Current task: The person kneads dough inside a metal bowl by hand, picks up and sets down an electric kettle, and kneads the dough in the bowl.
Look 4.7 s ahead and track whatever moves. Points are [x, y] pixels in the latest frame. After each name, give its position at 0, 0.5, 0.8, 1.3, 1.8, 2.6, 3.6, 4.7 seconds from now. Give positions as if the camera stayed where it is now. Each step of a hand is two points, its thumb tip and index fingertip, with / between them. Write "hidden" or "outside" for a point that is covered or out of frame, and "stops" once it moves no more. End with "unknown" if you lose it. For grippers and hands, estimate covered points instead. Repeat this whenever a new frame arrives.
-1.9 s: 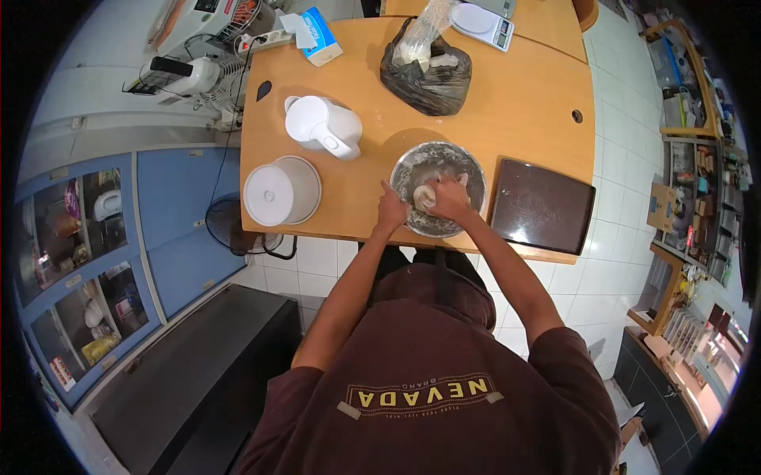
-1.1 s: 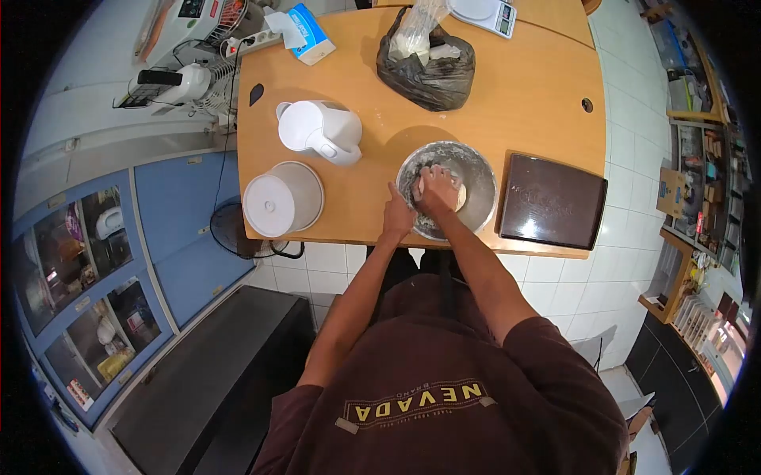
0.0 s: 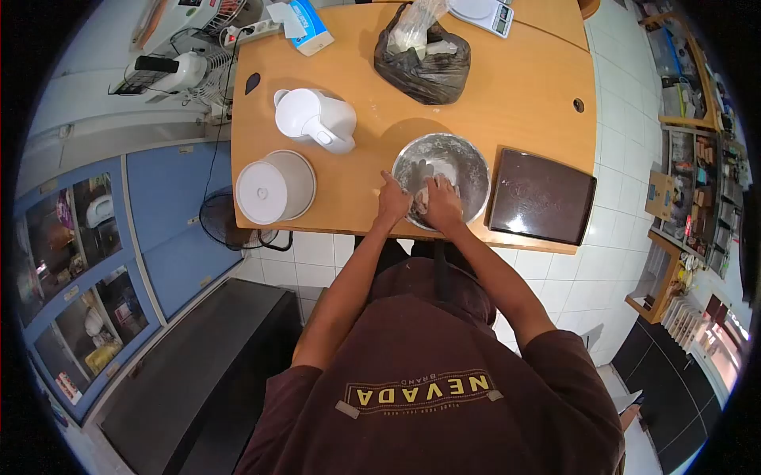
lump of dough: [429, 201] [436, 181] [428, 186] [435, 201] [429, 195] [432, 198] [428, 178] [429, 183]
right hand: [420, 197]/[427, 181] [416, 174]/[424, 163] [428, 170]/[433, 157] [432, 192]/[436, 174] [417, 198]/[421, 177] [432, 201]/[440, 181] [436, 153]/[442, 161] [417, 173]/[427, 164]

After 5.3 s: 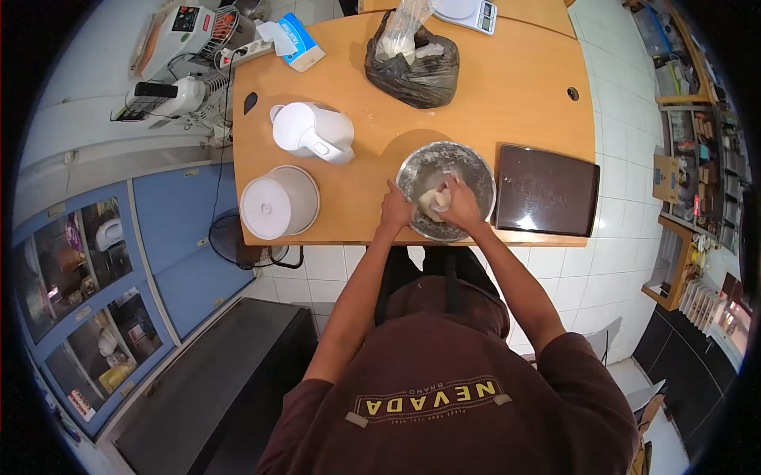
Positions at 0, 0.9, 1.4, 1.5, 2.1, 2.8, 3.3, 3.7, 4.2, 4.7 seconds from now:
lump of dough: [434, 203] [438, 193] [439, 200] [441, 201] [436, 189] [438, 196] [454, 192] [447, 187] [443, 182] [438, 205]
right hand: [434, 204]/[439, 185] [421, 176]/[431, 174] [443, 200]/[448, 178] [440, 213]/[440, 189] [420, 177]/[431, 171] [438, 196]/[444, 176] [443, 206]/[447, 183] [430, 187]/[443, 171] [438, 176]/[453, 160] [440, 218]/[447, 187]

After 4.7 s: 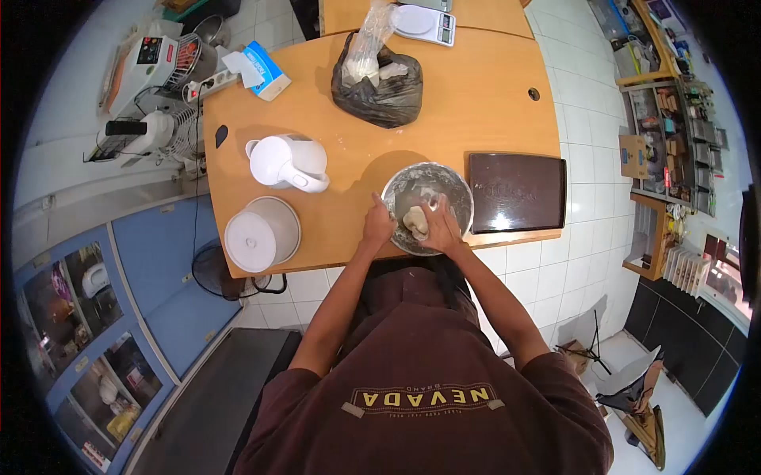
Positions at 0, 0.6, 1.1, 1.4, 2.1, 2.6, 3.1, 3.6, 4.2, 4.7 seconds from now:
lump of dough: [416, 221] [418, 209] [416, 210] [419, 221] [422, 205] [421, 219] [415, 211] [418, 204] [417, 212] [414, 200]
right hand: [419, 233]/[422, 203] [406, 209]/[409, 195] [415, 211]/[421, 196] [420, 230]/[421, 208] [424, 184]/[435, 175] [416, 228]/[428, 206] [404, 214]/[412, 198] [421, 187]/[433, 180] [415, 216]/[428, 189] [400, 200]/[407, 186]

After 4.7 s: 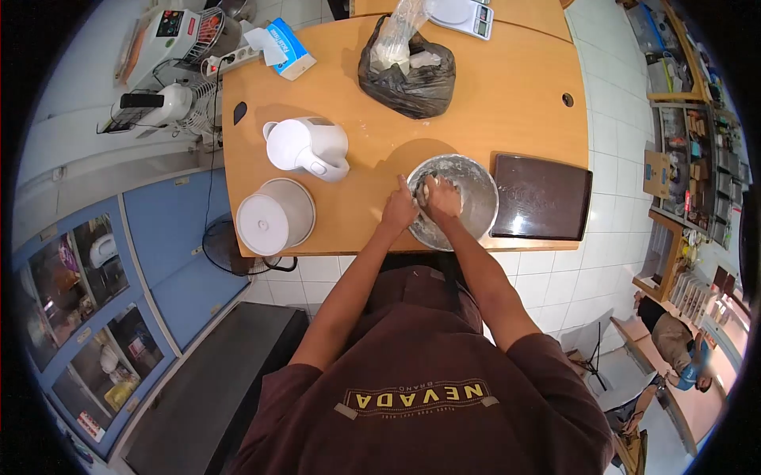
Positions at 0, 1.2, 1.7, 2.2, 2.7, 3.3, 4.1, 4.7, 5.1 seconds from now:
lump of dough: [435, 196] [436, 204] [437, 202] [433, 218] [435, 202] [434, 211] [431, 195] [432, 215] [443, 214]
right hand: [421, 195]/[429, 181] [421, 207]/[431, 190] [441, 188]/[453, 182] [439, 226]/[438, 195] [423, 198]/[433, 185] [434, 211]/[454, 181] [422, 194]/[431, 177] [432, 220]/[441, 199] [438, 221]/[451, 196]

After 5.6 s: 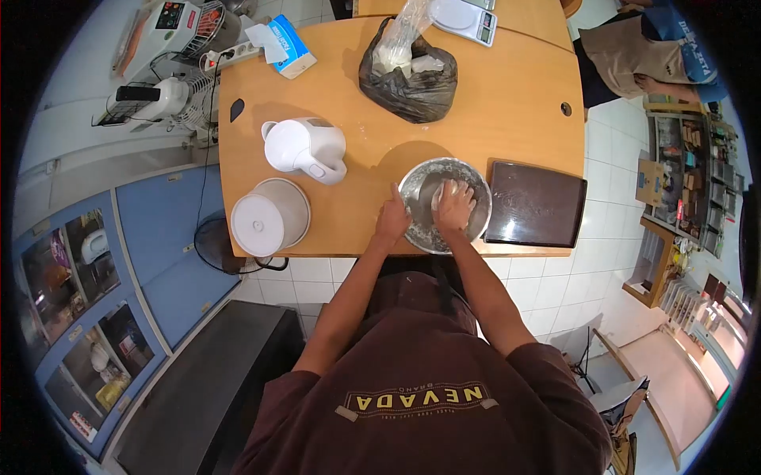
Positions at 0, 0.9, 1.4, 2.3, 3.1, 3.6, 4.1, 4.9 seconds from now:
lump of dough: [447, 202] [429, 221] [428, 197] [428, 226] [437, 202] [441, 217] [448, 187] [441, 199]
left hand: [406, 214]/[390, 182] [408, 208]/[388, 180] [406, 209]/[387, 181] [408, 203]/[392, 174] [407, 198]/[397, 166] [408, 199]/[395, 167] [404, 200]/[396, 170] [405, 200]/[388, 169]
right hand: [439, 194]/[449, 183] [424, 223]/[433, 201] [420, 195]/[432, 179] [424, 230]/[430, 204] [439, 189]/[451, 175] [440, 221]/[450, 200] [442, 180]/[448, 171] [433, 213]/[431, 191]

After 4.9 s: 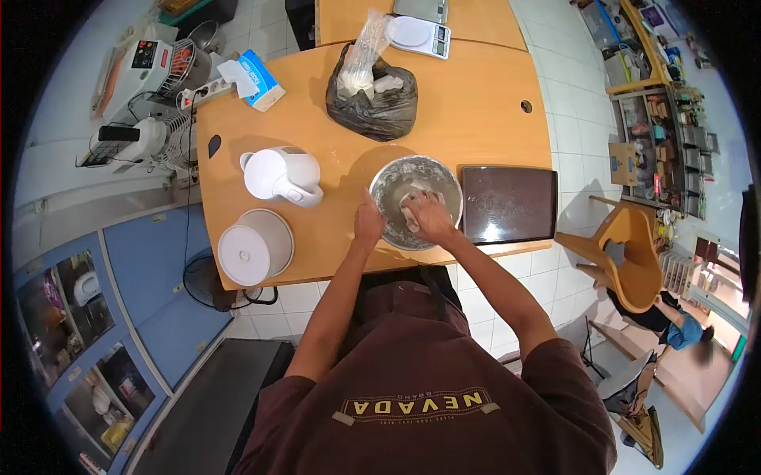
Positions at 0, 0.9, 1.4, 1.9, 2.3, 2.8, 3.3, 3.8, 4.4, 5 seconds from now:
lump of dough: [416, 209] [412, 192] [411, 215] [410, 220] [403, 208] [403, 220] [402, 206] [404, 211] [405, 228] [403, 213]
left hand: [382, 216]/[362, 188] [383, 217]/[361, 188] [379, 217]/[359, 189] [378, 212]/[362, 191] [376, 213]/[365, 190] [375, 205]/[366, 175] [374, 206]/[371, 178] [377, 200]/[373, 173] stops
right hand: [410, 224]/[405, 203] [395, 190]/[404, 174] [409, 228]/[408, 206] [410, 230]/[417, 203] [404, 208]/[423, 191] [416, 241]/[415, 211] [390, 210]/[394, 191] [405, 202]/[414, 188] [404, 235]/[402, 212] [397, 212]/[393, 191]

